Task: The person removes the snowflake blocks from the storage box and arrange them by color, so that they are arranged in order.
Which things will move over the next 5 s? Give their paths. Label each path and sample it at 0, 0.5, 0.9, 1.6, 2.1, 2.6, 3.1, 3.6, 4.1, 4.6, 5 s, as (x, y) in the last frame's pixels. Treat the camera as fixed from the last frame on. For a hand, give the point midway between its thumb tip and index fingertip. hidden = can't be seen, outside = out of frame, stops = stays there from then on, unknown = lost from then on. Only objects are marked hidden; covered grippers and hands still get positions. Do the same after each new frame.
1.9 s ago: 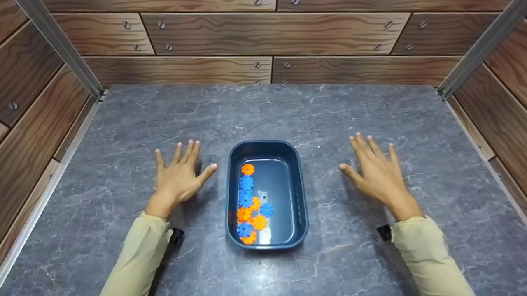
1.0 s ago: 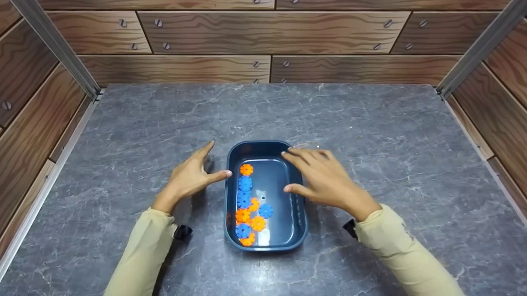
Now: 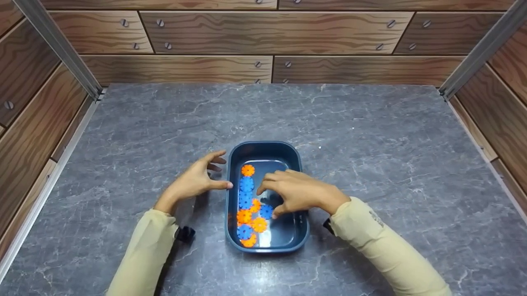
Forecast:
blue snowflake block: (266, 212) (266, 212) (267, 212) (267, 212) (268, 212) (266, 208) (271, 196) (285, 183) (301, 169) (315, 164) (317, 168)
right hand: (272, 208) (272, 212) (273, 217) (276, 216) (276, 215) (274, 210) (279, 200) (292, 187) (308, 173) (321, 169) (323, 172)

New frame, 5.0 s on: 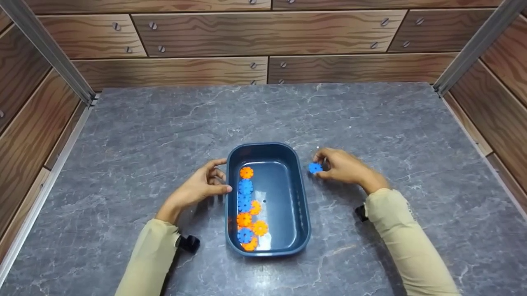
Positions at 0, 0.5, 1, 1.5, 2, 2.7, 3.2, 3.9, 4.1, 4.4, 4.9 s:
right hand: (322, 172) (325, 173) (326, 174) (325, 173) (327, 169) (314, 163) (293, 165) (263, 175) (260, 178) (256, 182) (255, 189)

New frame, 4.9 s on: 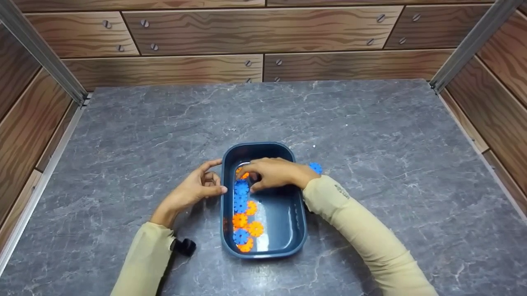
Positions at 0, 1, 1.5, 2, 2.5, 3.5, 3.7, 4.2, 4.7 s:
blue snowflake block: (241, 189) (243, 189) (244, 186) (258, 168) (284, 150) (325, 153) (328, 154) (335, 160) (335, 166)
right hand: (251, 189) (251, 192) (251, 188) (265, 171) (289, 155) (330, 158) (333, 159) (340, 164) (341, 171)

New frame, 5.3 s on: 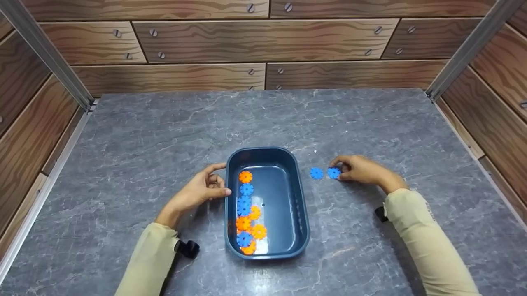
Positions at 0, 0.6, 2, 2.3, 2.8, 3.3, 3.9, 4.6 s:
right hand: (340, 176) (339, 175) (327, 162) (317, 163) (294, 170) (273, 177) (255, 192) (250, 202)

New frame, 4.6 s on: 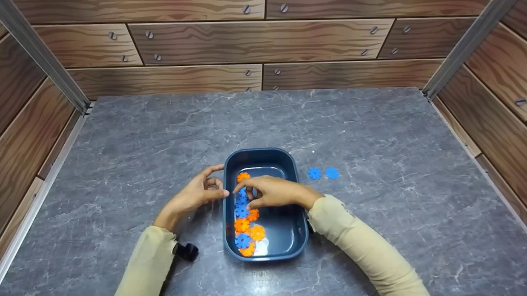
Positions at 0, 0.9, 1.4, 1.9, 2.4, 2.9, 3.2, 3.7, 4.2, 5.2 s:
blue snowflake block: (241, 212) (241, 212) (242, 212) (243, 212) (243, 203) (247, 195) (255, 190) (270, 177) (292, 166) (331, 162)
right hand: (249, 203) (250, 211) (251, 212) (252, 213) (251, 205) (257, 198) (263, 192) (278, 181) (299, 169) (336, 166)

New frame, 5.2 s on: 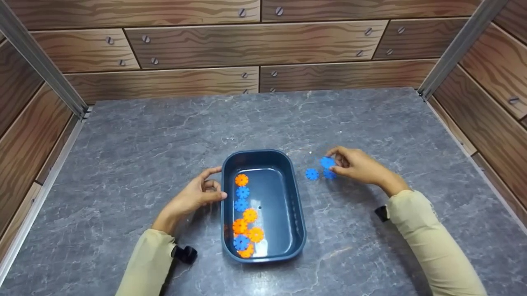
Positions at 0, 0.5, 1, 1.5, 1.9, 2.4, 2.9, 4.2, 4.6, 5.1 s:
blue snowflake block: (328, 163) (341, 167) (347, 169) (348, 170) (347, 173) (347, 174) (347, 174) hidden hidden (346, 174)
right hand: (334, 167) (347, 171) (353, 173) (354, 174) (353, 175) (353, 175) (352, 176) (324, 174) (313, 178) (293, 193)

